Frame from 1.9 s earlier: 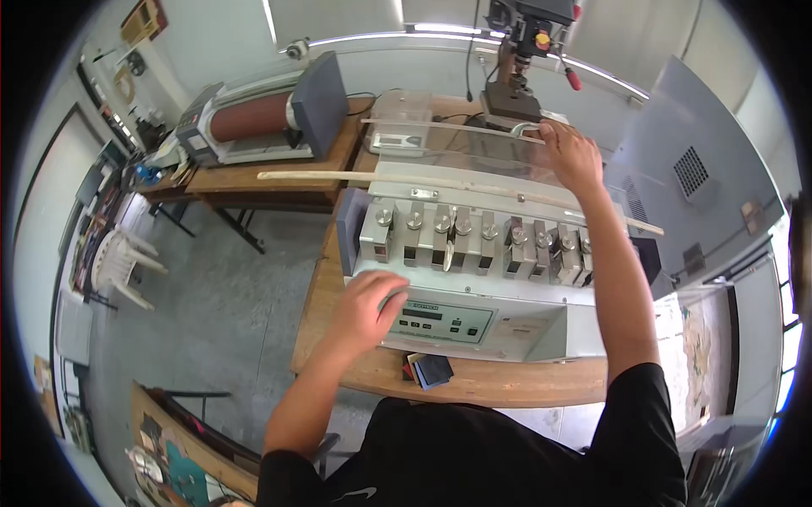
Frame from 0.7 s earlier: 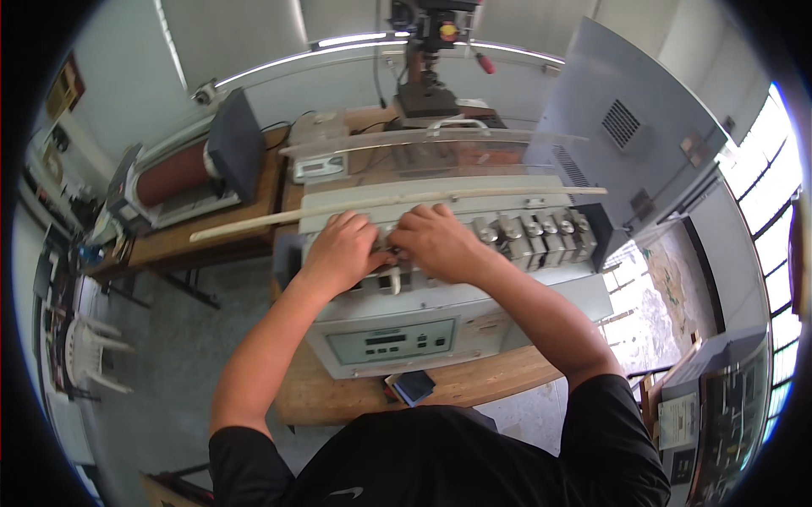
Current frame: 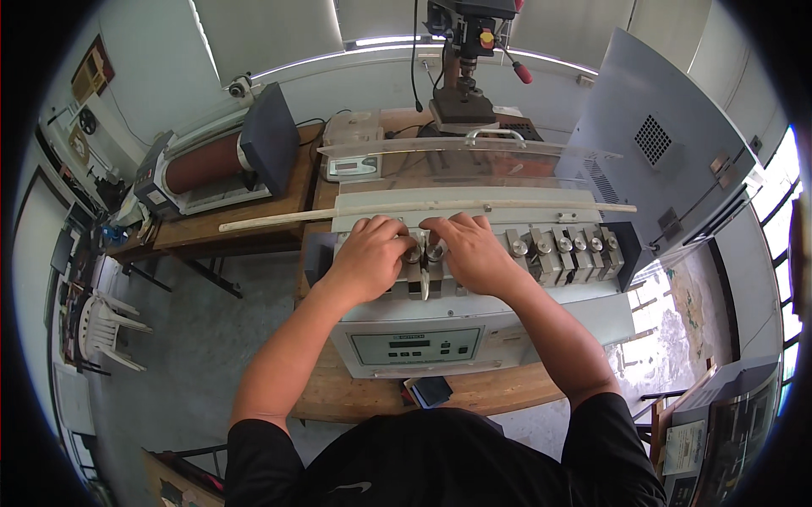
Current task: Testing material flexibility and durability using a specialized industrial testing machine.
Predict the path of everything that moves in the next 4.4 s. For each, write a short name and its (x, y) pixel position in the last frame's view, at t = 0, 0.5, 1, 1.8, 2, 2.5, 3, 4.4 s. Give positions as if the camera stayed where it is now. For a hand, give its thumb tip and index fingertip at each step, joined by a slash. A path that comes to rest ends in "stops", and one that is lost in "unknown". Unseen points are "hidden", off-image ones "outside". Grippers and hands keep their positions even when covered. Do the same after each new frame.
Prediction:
left hand: (397, 256)/(404, 251) (377, 241)/(395, 235) (380, 251)/(398, 248) (347, 349)/(349, 340) (338, 295)/(343, 283) (360, 257)/(362, 246) (365, 252)/(362, 247) (368, 263)/(353, 247)
right hand: (454, 251)/(427, 226) (458, 238)/(434, 209) (452, 244)/(429, 220) (486, 333)/(482, 318) (441, 290)/(440, 275) (392, 259)/(403, 247) (398, 255)/(396, 247) (390, 258)/(396, 242)

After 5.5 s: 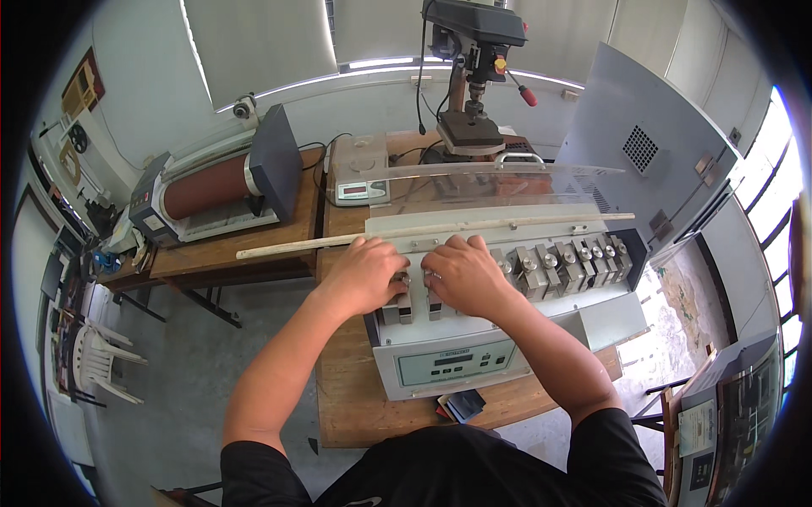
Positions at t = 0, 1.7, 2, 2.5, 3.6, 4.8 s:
left hand: (405, 292)/(397, 273) (385, 271)/(389, 268) (391, 274)/(400, 263) (389, 282)/(410, 264) (392, 297)/(393, 268) (403, 296)/(400, 266)
right hand: (438, 278)/(429, 264) (451, 269)/(425, 249) (451, 272)/(417, 252) (443, 269)/(429, 247) (431, 285)/(430, 261) (434, 279)/(433, 260)

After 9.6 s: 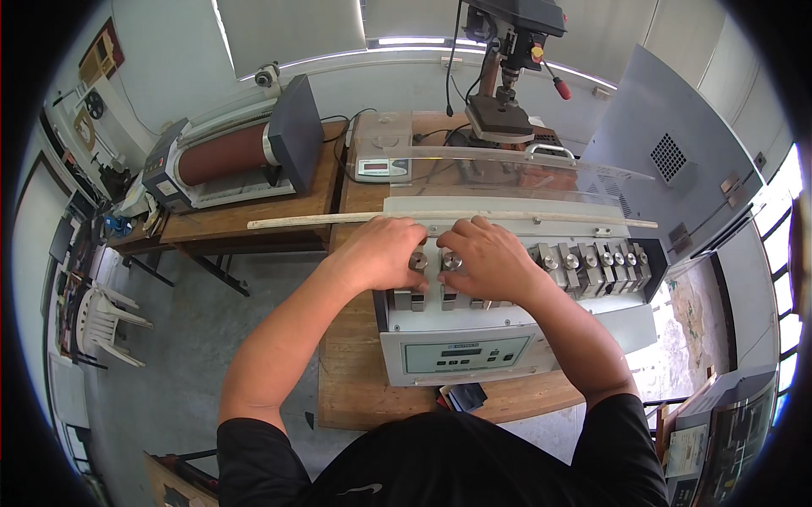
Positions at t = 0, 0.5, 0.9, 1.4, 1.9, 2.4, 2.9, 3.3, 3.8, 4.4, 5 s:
knurled steel clamp knob: (417, 261) (417, 263) (418, 261) (418, 258) (416, 262) (410, 246) (416, 312) (413, 312) (412, 312) (411, 318) (405, 320)
knurled steel clamp knob: (452, 261) (451, 260) (451, 261) (451, 261) (449, 260) (450, 261) (452, 258) (451, 258) (470, 288) (465, 320) (465, 318)
left hand: (412, 279)/(414, 254) (414, 283)/(418, 252) (415, 283)/(415, 254) (418, 279)/(404, 259) (418, 285)/(417, 260) (419, 271)/(408, 250) (419, 342)/(416, 324) (421, 337)/(418, 325) (415, 331)/(416, 324) (415, 333)/(416, 324) (408, 317)/(403, 301)
right hand: (443, 274)/(446, 250) (446, 272)/(446, 250) (450, 278)/(446, 258) (458, 273)/(444, 260) (457, 274)/(447, 254) (462, 270)/(443, 256) (456, 269)/(455, 253) (455, 268)/(453, 254) (472, 299)/(465, 286) (464, 327)/(467, 318) (472, 309)/(476, 289)

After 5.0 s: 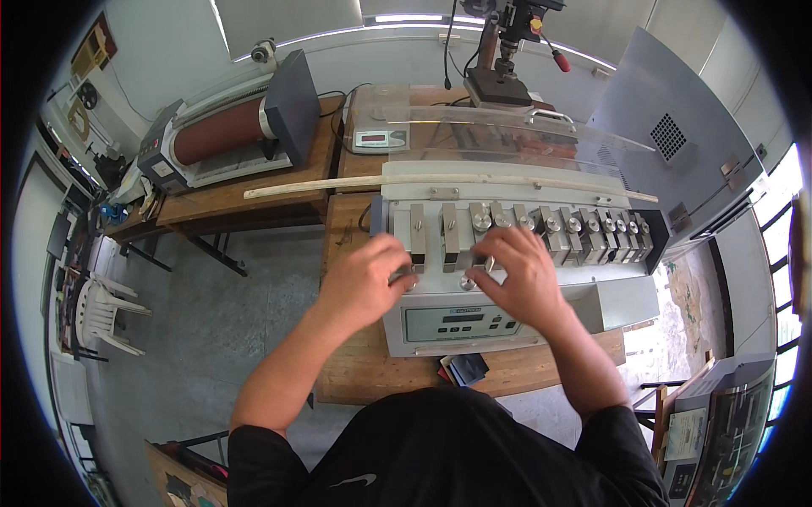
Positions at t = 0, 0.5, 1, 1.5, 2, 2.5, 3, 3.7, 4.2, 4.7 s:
steel clamp top block: (449, 228) (452, 228) (462, 220) (467, 229) (467, 230) (467, 232) hidden hidden hidden hidden
left hand: (409, 281)/(404, 264) (414, 264)/(419, 209) (412, 257)/(418, 198) (402, 267)/(414, 199) (402, 269)/(414, 201) (404, 269)/(415, 201) (417, 272)/(416, 245) (404, 269)/(410, 244) (417, 266)/(417, 247) (424, 263)/(420, 245)
right hand: (475, 272)/(480, 251) (457, 261)/(445, 207) (465, 251)/(452, 194) (473, 262)/(455, 203) (472, 264)/(454, 200) (468, 262)/(456, 197) (453, 267)/(453, 245) (451, 269)/(454, 248) (453, 261)/(453, 241) (462, 257)/(463, 234)

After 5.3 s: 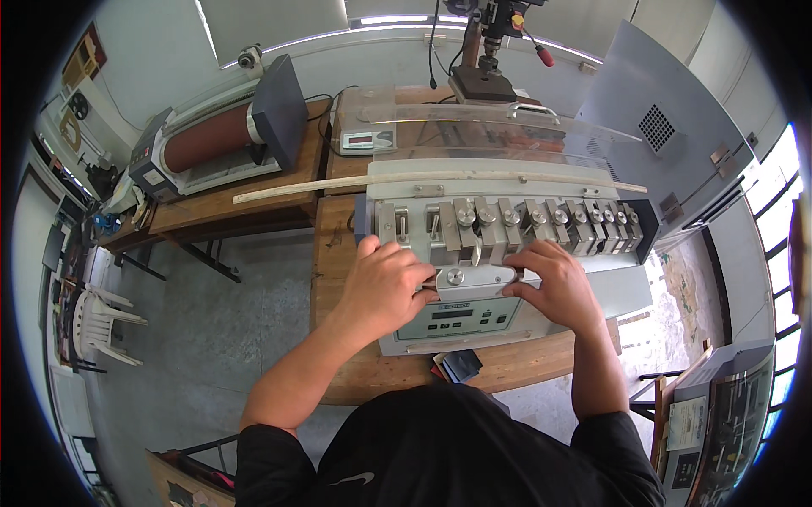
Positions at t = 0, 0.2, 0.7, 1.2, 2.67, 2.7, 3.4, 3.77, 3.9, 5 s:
small steel V-shaped clamp insert: (429, 284) (431, 310) (436, 271) (429, 273) (442, 268) stops
small steel V-shaped clamp insert: (513, 275) (512, 303) (506, 274) (504, 274) (502, 268) (502, 268) (502, 268) (502, 268) (502, 268) hidden
black material sample: (463, 364) (463, 364) (463, 364) (463, 364) (460, 365) (462, 365) (468, 370) (431, 352) (415, 336) (425, 229)
left hand: (431, 301)/(429, 278) (431, 321)/(434, 299) (421, 282)/(440, 263) (414, 277)/(430, 261) (425, 381)/(425, 376) (426, 382)/(426, 377) (440, 376)/(439, 360) (441, 359)/(435, 327) (429, 338)/(416, 306) (408, 245)/(420, 212)
right hand: (507, 292)/(509, 266) (510, 314)/(510, 286) (520, 274)/(506, 261) (517, 277)/(506, 261) (472, 368)/(479, 358) (471, 368)/(480, 357) (485, 374)/(486, 369) (456, 351)/(454, 339) (445, 347)/(443, 325) (449, 236)/(442, 202)

